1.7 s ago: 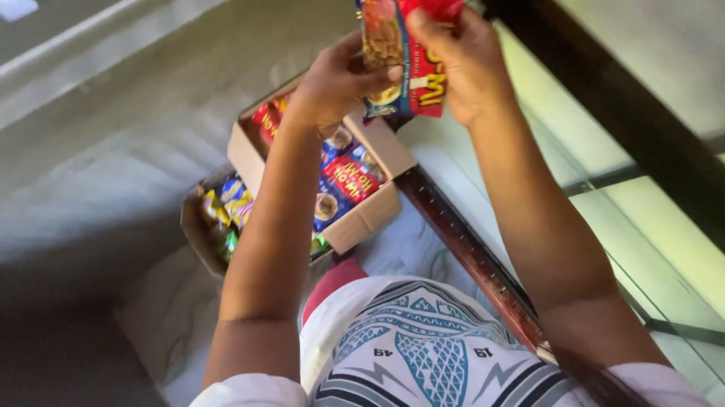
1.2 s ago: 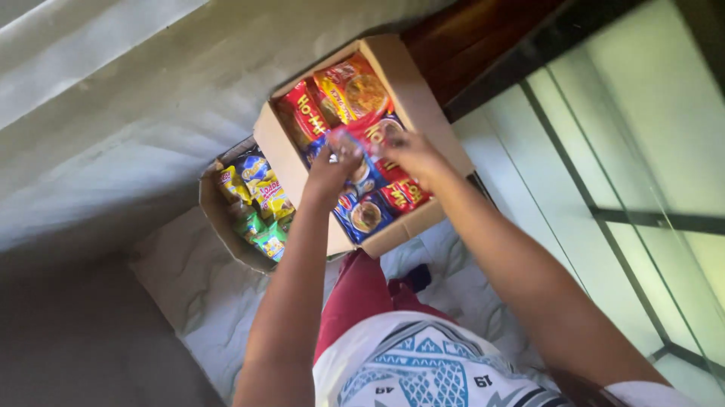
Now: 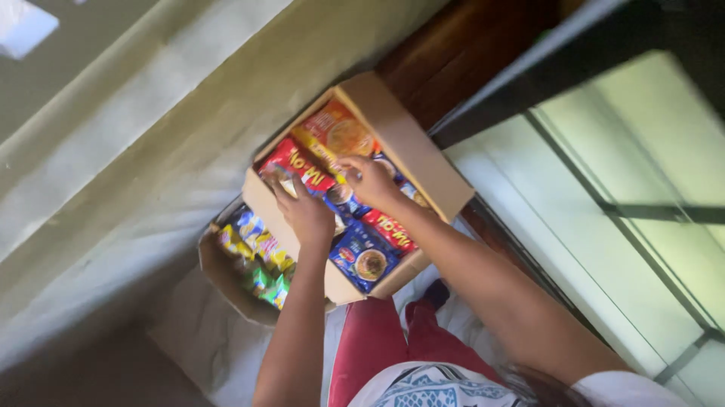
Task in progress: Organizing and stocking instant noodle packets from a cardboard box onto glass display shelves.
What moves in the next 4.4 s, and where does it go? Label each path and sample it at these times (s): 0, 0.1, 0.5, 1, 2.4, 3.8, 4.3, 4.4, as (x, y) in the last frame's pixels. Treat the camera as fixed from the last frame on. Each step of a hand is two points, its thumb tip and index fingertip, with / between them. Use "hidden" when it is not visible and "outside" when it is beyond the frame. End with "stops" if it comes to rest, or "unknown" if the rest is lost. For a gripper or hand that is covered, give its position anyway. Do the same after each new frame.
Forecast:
red chicken noodle packet: outside outside outside outside (493, 234) (380, 172) (378, 178) (378, 178)
left hand: (316, 195)/(291, 169) (337, 198)/(317, 178) (620, 263)/(619, 239) outside (501, 236)/(492, 213) (394, 191)/(374, 152) (489, 215)/(486, 196) (561, 230)/(558, 213)
right hand: (344, 170)/(339, 158) (362, 176)/(354, 163) (665, 295)/(666, 278) outside (547, 272)/(534, 244) (417, 192)/(419, 184) (513, 219)/(507, 212) (564, 248)/(556, 236)

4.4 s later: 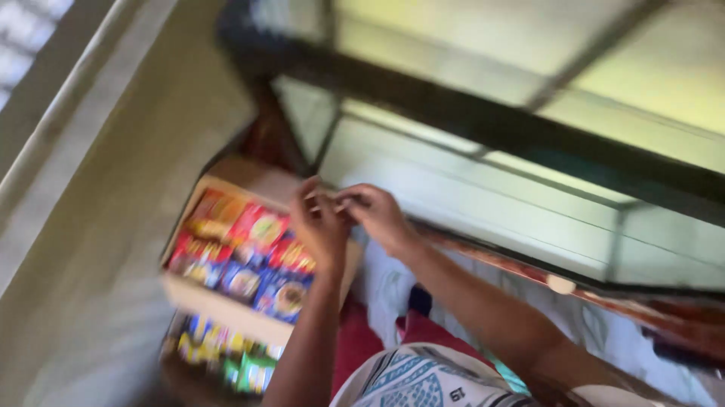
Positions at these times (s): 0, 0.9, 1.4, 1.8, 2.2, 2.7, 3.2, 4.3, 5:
red-orange Pancit Canton packet: hidden outside (698, 130) (517, 174) (324, 228) (273, 266) (239, 285) stops
left hand: (322, 193)/(316, 184) outside (722, 101)/(681, 96) (539, 153)/(526, 123) (278, 206)/(290, 199) (271, 283)/(267, 281) (245, 303)/(209, 297) (383, 197)/(374, 174) outside
right hand: (346, 204)/(339, 199) outside outside (567, 136)/(542, 122) (317, 182)/(311, 190) (257, 244)/(270, 245) (255, 276)/(251, 261) (386, 195)/(375, 172) outside

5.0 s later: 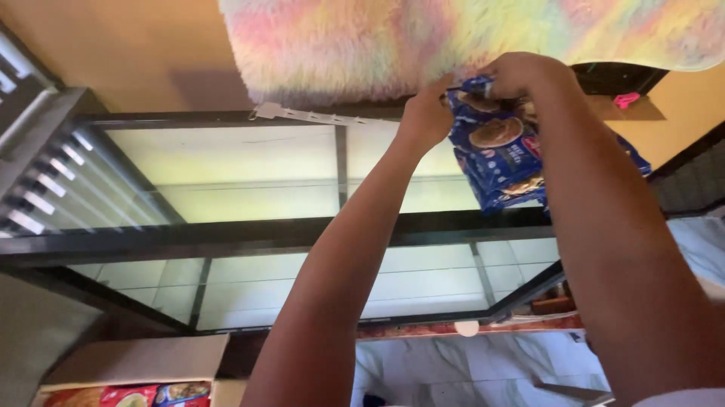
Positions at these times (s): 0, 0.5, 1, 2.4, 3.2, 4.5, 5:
blue beef noodle packet: (476, 93) (473, 83) (328, 142) outside outside hidden hidden
blue beef noodle packet: hidden hidden hidden hidden hidden (487, 99) (456, 65)
left hand: (445, 98)/(450, 72) (448, 75)/(449, 90) (319, 131)/(317, 115) outside outside (467, 97)/(451, 94) (429, 71)/(413, 50)
right hand: (493, 103)/(475, 68) (492, 80)/(472, 61) (360, 150)/(368, 94) outside outside (480, 96)/(502, 100) (469, 57)/(471, 66)

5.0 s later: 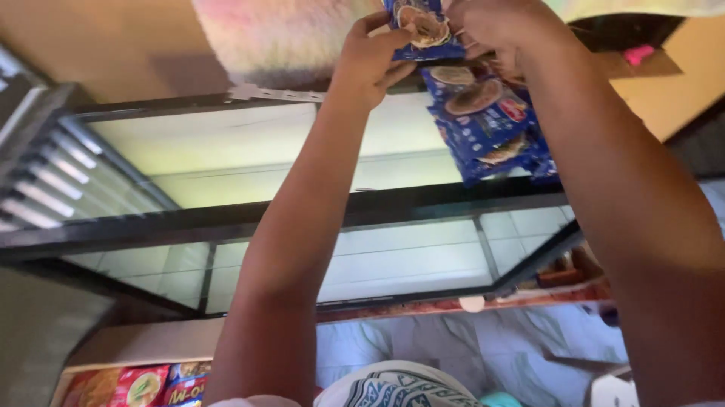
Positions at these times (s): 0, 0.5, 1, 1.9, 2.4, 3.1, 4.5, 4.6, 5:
blue beef noodle packet: (424, 25) (264, 118) (88, 311) outside outside stops
blue beef noodle packet: (485, 113) hidden hidden hidden hidden hidden (133, 274) (94, 322) (126, 404)
left hand: (407, 35)/(391, 13) (223, 129)/(226, 109) outside/(1, 322) outside outside (171, 221)/(186, 216) (102, 287)/(102, 269) (59, 337)/(63, 318) outside
right hand: (446, 16)/(452, 26) (253, 123)/(245, 92) (46, 350)/(39, 324) outside/(147, 402) outside/(136, 396) (238, 209)/(228, 194) (89, 275)/(90, 263) (63, 317)/(64, 309) (97, 404)/(108, 395)

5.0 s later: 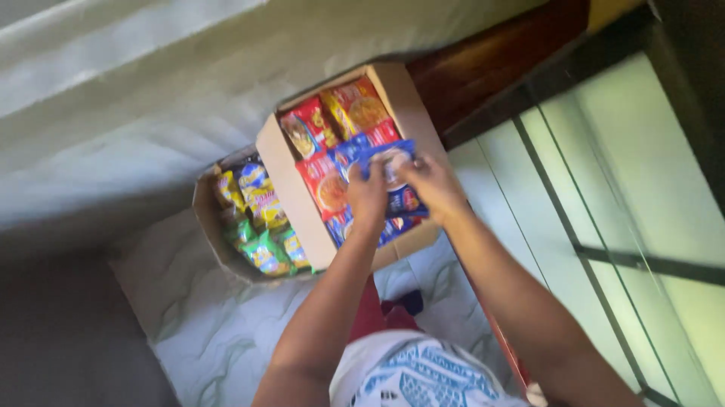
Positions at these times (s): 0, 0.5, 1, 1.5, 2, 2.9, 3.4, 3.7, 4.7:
blue beef noodle packet: (393, 177) (364, 100) (368, 93) (364, 98) stops
blue beef noodle packet: hidden hidden hidden hidden hidden outside outside outside (334, 133)
left hand: (377, 159)/(366, 161) (349, 141)/(310, 108) (356, 143)/(316, 105) (363, 140)/(340, 111) (653, 268)/(665, 230) outside outside outside (329, 152)/(304, 136)
right hand: (397, 164)/(399, 159) (370, 104)/(382, 92) (372, 117)/(357, 88) (406, 131)/(406, 107) (674, 316)/(715, 296) outside outside outside (336, 133)/(342, 123)

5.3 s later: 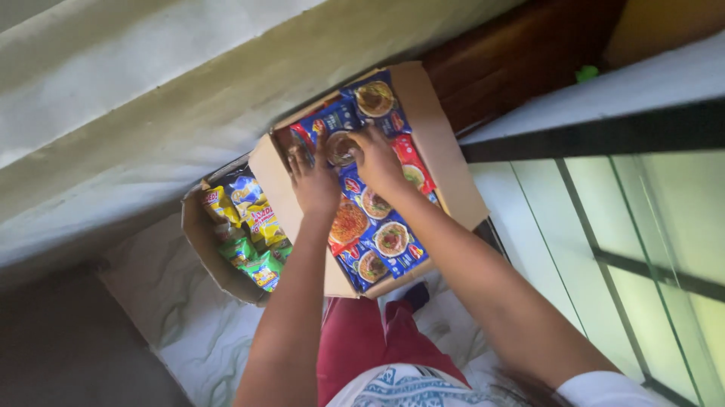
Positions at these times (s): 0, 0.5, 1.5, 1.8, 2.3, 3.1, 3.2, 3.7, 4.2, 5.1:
blue beef noodle packet: outside outside outside outside outside (432, 237) (423, 210) (409, 164) (415, 164) outside
left hand: (338, 169)/(317, 132) (470, 235)/(472, 212) outside outside outside (428, 235)/(403, 213) (409, 216)/(377, 196) (376, 214)/(378, 183) (380, 217)/(379, 182) outside
right hand: (354, 152)/(351, 132) (491, 225)/(488, 210) outside outside outside (433, 226)/(431, 207) (424, 199)/(426, 186) (409, 161)/(425, 140) (405, 191)/(406, 159) outside

